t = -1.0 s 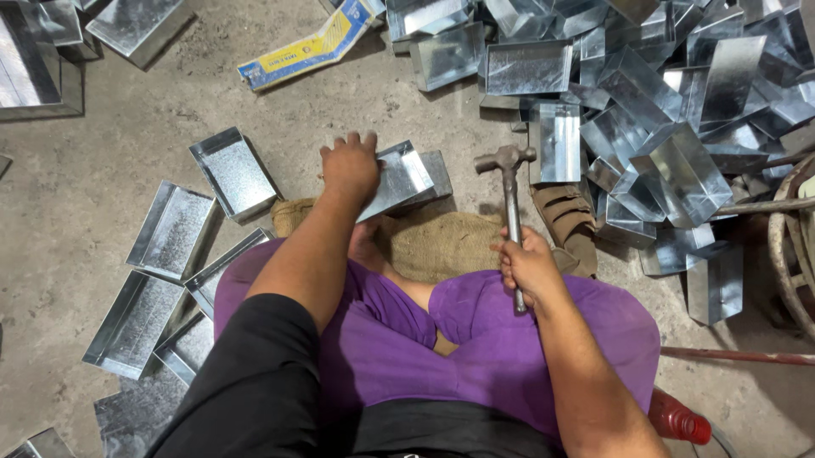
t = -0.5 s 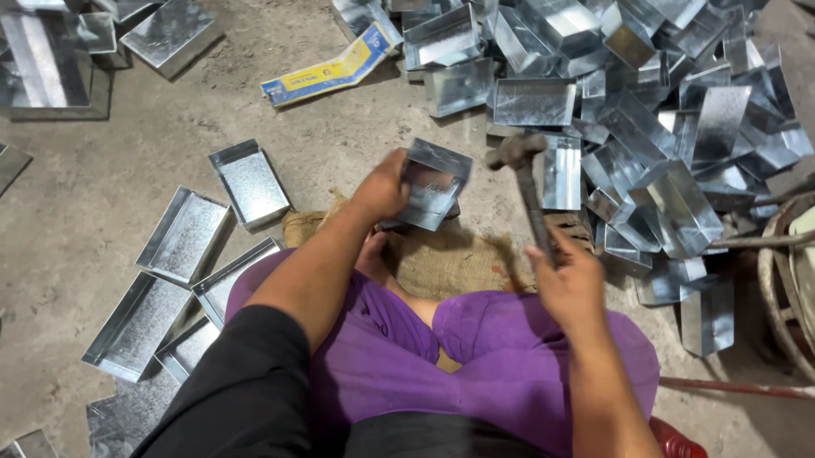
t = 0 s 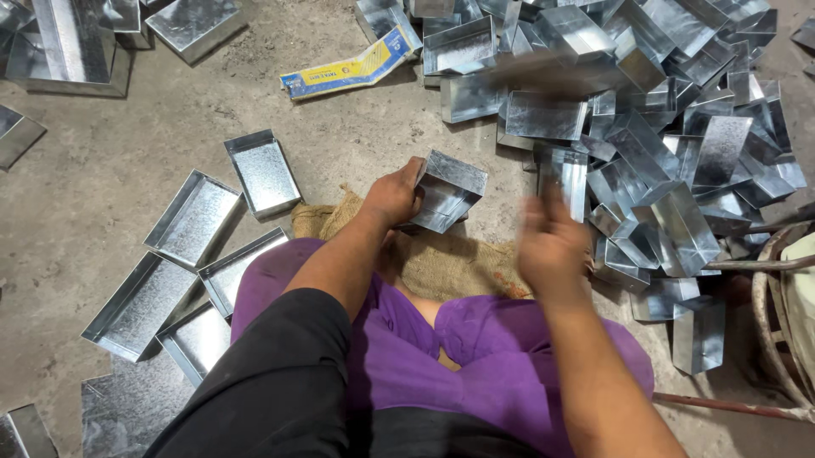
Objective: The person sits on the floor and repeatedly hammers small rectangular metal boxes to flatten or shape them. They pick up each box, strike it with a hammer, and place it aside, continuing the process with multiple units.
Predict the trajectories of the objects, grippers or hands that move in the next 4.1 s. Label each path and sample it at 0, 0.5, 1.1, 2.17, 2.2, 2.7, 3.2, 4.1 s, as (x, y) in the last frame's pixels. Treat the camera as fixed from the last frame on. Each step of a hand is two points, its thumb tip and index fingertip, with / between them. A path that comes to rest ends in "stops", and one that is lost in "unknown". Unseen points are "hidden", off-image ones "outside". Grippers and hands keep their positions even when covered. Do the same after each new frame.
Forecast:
ball-peen hammer: (551, 153) (547, 212) (496, 213) (545, 205) (557, 203) (488, 220) (491, 220) (537, 221)
small rectangular sheet-metal box: (442, 192) (427, 182) (404, 185) (397, 180) (395, 184) (400, 185) (404, 189) (417, 193)
left hand: (418, 192)/(419, 164) (414, 181)/(430, 158) (417, 183)/(427, 176) (410, 173)/(414, 169) (411, 176)/(414, 171) (415, 183)/(415, 182) (418, 186)/(418, 182) (421, 193)/(426, 178)
right hand: (532, 200)/(542, 172) (532, 250)/(534, 236) (501, 250)/(504, 237) (538, 244)/(540, 232) (549, 244)/(552, 230) (490, 247)/(499, 235) (495, 252)/(505, 240) (534, 259)/(539, 241)

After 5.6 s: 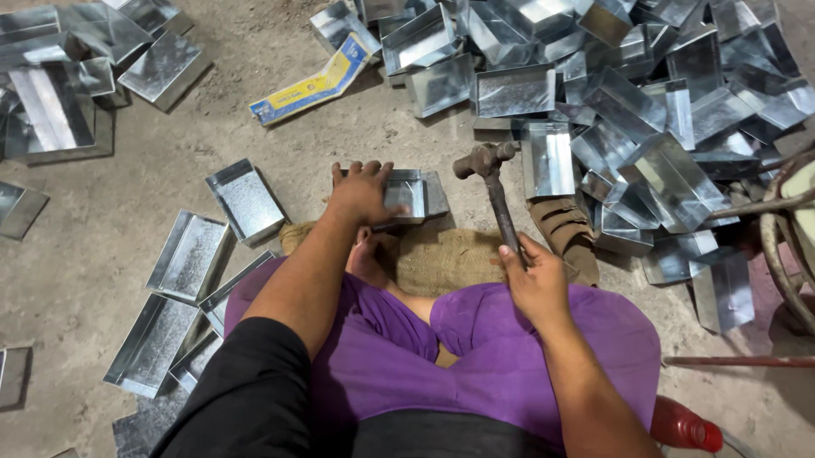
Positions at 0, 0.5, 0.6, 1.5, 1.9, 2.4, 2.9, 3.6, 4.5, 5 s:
ball-peen hammer: (500, 206) (476, 215) (506, 205) (490, 196) (479, 208) (492, 203) (469, 220) (507, 207) (507, 199) (508, 210)
small rectangular sheet-metal box: (379, 196) (379, 192) (378, 207) (363, 209) (377, 205) (379, 197) (383, 189) (405, 171) (409, 162) (398, 202)
left hand: (403, 210)/(386, 166) (385, 233)/(382, 161) (386, 228)/(369, 160) (375, 202)/(343, 175) (385, 225)/(364, 163) (408, 233)/(392, 162) (407, 225)/(396, 158) (407, 205)/(383, 141) (414, 203)/(385, 137) (407, 203)/(381, 171)
right hand: (502, 248)/(500, 239) (487, 252)/(489, 239) (513, 251)/(516, 233) (485, 239)/(486, 225) (481, 243)/(483, 231) (495, 238)/(496, 230) (479, 245)/(484, 232) (508, 238)/(509, 230) (502, 242)/(503, 229) (507, 243)/(507, 234)

